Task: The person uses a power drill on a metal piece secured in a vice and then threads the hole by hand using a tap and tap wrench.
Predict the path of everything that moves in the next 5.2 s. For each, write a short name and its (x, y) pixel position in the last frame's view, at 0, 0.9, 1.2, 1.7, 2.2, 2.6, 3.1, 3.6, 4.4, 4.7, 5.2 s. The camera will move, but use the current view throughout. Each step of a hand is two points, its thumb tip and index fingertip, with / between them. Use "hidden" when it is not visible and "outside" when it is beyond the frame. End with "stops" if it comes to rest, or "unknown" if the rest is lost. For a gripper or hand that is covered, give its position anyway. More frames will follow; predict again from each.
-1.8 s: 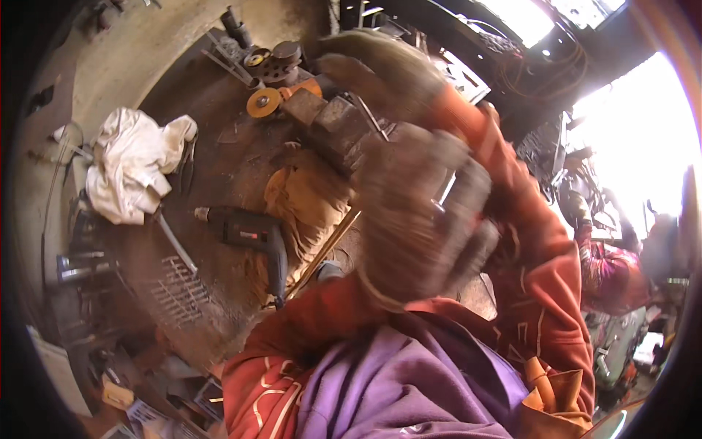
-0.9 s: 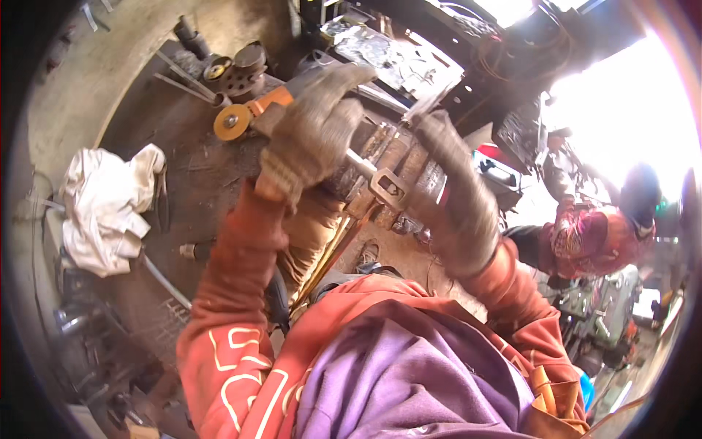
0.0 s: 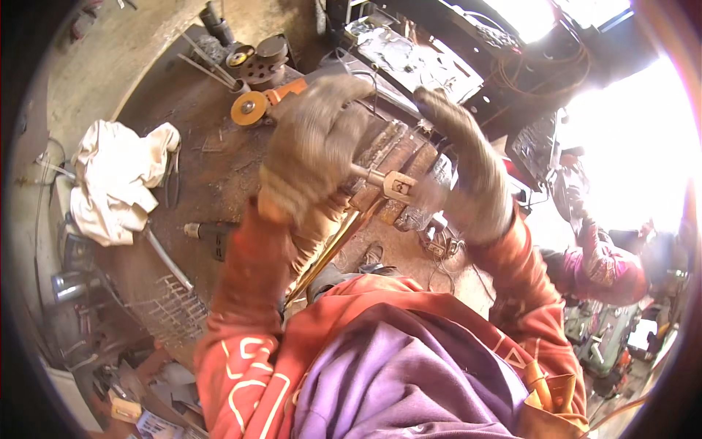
steel tap wrench with tap: (399, 188) (390, 183) (392, 182) (395, 181) (407, 145) (389, 191) (393, 189) (397, 188) (387, 186) (392, 181) (399, 187)
left hand: (357, 108)/(357, 85) (346, 132)/(343, 103) (418, 95)/(421, 81) (364, 186)/(347, 144) (384, 119)/(389, 104) (361, 184)/(348, 150) (402, 101)/(403, 80) (356, 112)/(357, 98) (354, 110)/(353, 96) (473, 131)/(469, 126) (355, 117)/(360, 96)
right hand: (389, 200)/(400, 104) (390, 178)/(372, 119) (300, 202)/(286, 123) (366, 138)/(349, 105) (294, 247)/(287, 152) (370, 139)/(346, 94) (308, 202)/(305, 100) (407, 178)/(413, 109) (395, 201)/(391, 132) (252, 275)/(246, 169) (427, 181)/(411, 108)

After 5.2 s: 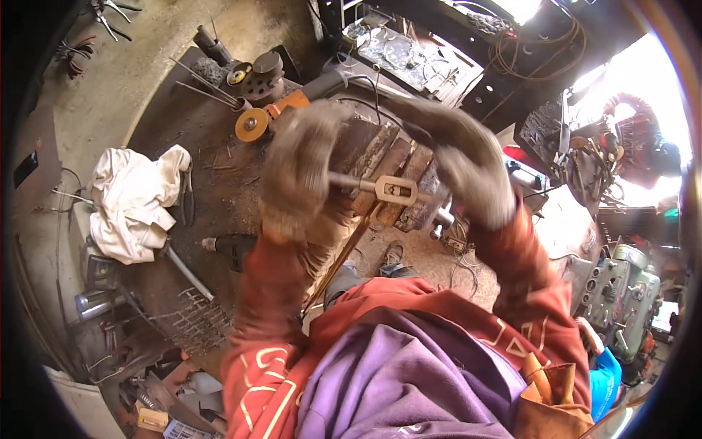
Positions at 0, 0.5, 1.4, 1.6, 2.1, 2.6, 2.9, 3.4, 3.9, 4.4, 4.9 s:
steel tap wrench with tap: (396, 190) (380, 189) (387, 188) (388, 195) (377, 192) (364, 192) (366, 190) (371, 186) (375, 196) (383, 182) (389, 192)
left hand: (343, 127)/(350, 104) (287, 145)/(312, 124) (322, 194)/(337, 172) (341, 107)/(351, 99) (250, 151)/(282, 132) (457, 128)/(470, 126) (471, 187)/(475, 174) (440, 267)/(456, 221) (407, 102)/(408, 88) (484, 217)/(495, 185) (385, 228)/(377, 195)
right hand: (413, 184)/(395, 112) (362, 115)/(355, 70) (367, 150)/(350, 107) (381, 211)/(373, 149) (374, 133)/(376, 83) (383, 214)/(429, 151) (383, 222)/(418, 168) (407, 207)/(431, 152) (419, 202)/(434, 145) (408, 206)/(437, 159) (421, 203)/(424, 152)

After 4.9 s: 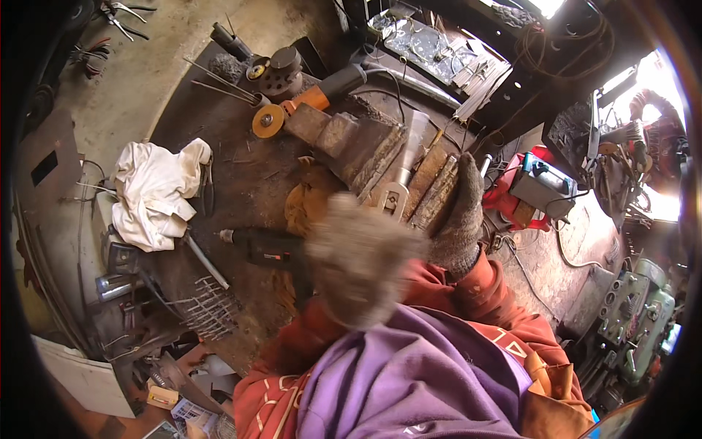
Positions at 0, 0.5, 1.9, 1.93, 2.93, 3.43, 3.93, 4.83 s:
steel tap wrench with tap: (393, 201) (363, 203) (372, 191) (371, 191) (373, 182) (373, 182) (374, 183) (375, 195)
left hand: (387, 237)/(379, 204) (234, 119)/(299, 98) (446, 114)/(445, 105) (456, 129)/(455, 118) (448, 234)/(444, 225) (428, 174)/(423, 167) (376, 148)/(389, 142) (397, 192)/(403, 183)
right hand: (431, 211)/(441, 155) (384, 234)/(452, 158) (388, 227)/(431, 165) (386, 227)/(428, 167) (404, 202)/(433, 154) (376, 233)/(433, 154) (380, 227)/(440, 155) (387, 220)/(446, 151)

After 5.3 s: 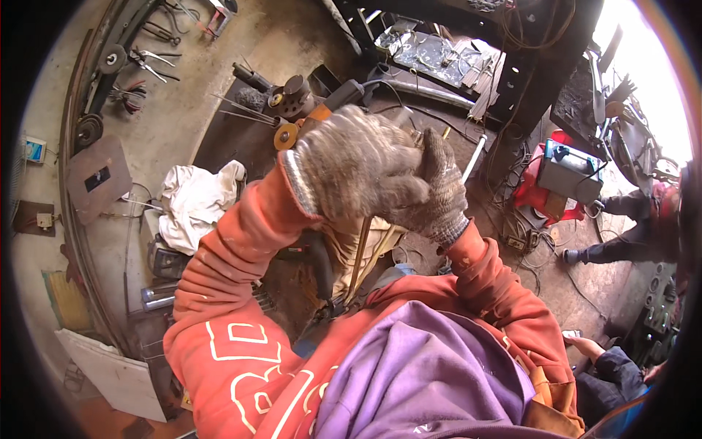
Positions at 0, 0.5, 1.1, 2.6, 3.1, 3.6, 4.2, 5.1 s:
steel tap wrench with tap: (371, 170) (358, 182) (362, 166) (364, 175) (358, 173) (364, 167) (354, 173) (373, 178)
left hand: (421, 201)/(412, 171) (417, 190)/(385, 165) (396, 146)/(399, 130) (375, 191)/(394, 172) (376, 120)/(368, 111) (385, 141)/(383, 123) (364, 112)/(376, 70) (371, 173)/(401, 154)
right hand: (383, 199)/(419, 133) (378, 201)/(431, 130) (376, 205)/(423, 140) (358, 224)/(351, 185) (353, 219)/(352, 181) (356, 213)/(355, 178) (354, 215)/(353, 183) (356, 227)/(351, 189)

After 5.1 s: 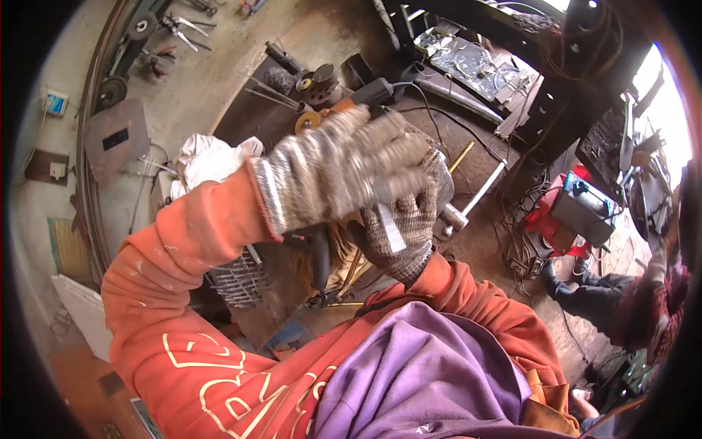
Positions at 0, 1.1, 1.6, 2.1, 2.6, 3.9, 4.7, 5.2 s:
steel tap wrench with tap: (378, 189) (379, 173) (383, 185) (385, 171) (386, 167) (292, 226) (279, 271) (279, 271)
brass rod frame: (353, 267) (353, 267) (353, 267) (353, 267) (353, 267) (353, 267) (387, 227) (363, 279)
steel vise handle: (478, 198) (478, 198) (478, 198) (478, 198) (478, 198) (478, 198) (433, 244) (463, 204)
left hand: (378, 184)/(411, 169) (377, 171)/(386, 150) (380, 176)/(393, 161) (384, 163)/(406, 147) (403, 157)/(398, 144) (307, 240)/(311, 227) (401, 223)/(397, 216) (379, 275)/(376, 278)
right hand: (358, 228)/(359, 191) (362, 207)/(368, 178) (363, 204)/(377, 168) (378, 200)/(383, 175) (368, 204)/(371, 167) (332, 269)/(324, 250) (392, 282)/(396, 255) (443, 269)/(452, 259)

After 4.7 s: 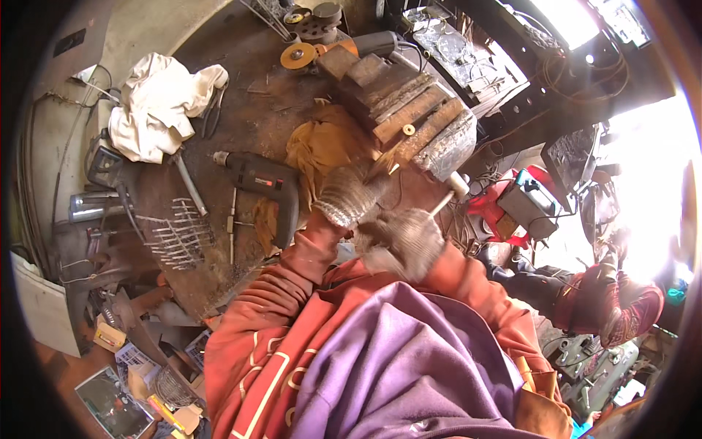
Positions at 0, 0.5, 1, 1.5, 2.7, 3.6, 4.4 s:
brass rod frame: (378, 181) (337, 237) (320, 341) (334, 295) (332, 312) (368, 337) (315, 378)
steel vise handle: (440, 205) (449, 173) stops
left hand: (386, 181)/(379, 172) (352, 235)/(345, 238) (357, 316)/(345, 314) (274, 395)/(249, 401) (236, 398)/(227, 389) (392, 338)/(390, 332) (233, 382)/(262, 388)
right hand: (379, 243)/(382, 214) (407, 236)/(413, 228) (352, 309)/(333, 282) (374, 263)/(375, 285) (326, 319)/(330, 311) (332, 372)/(325, 354) (342, 406)/(319, 388)

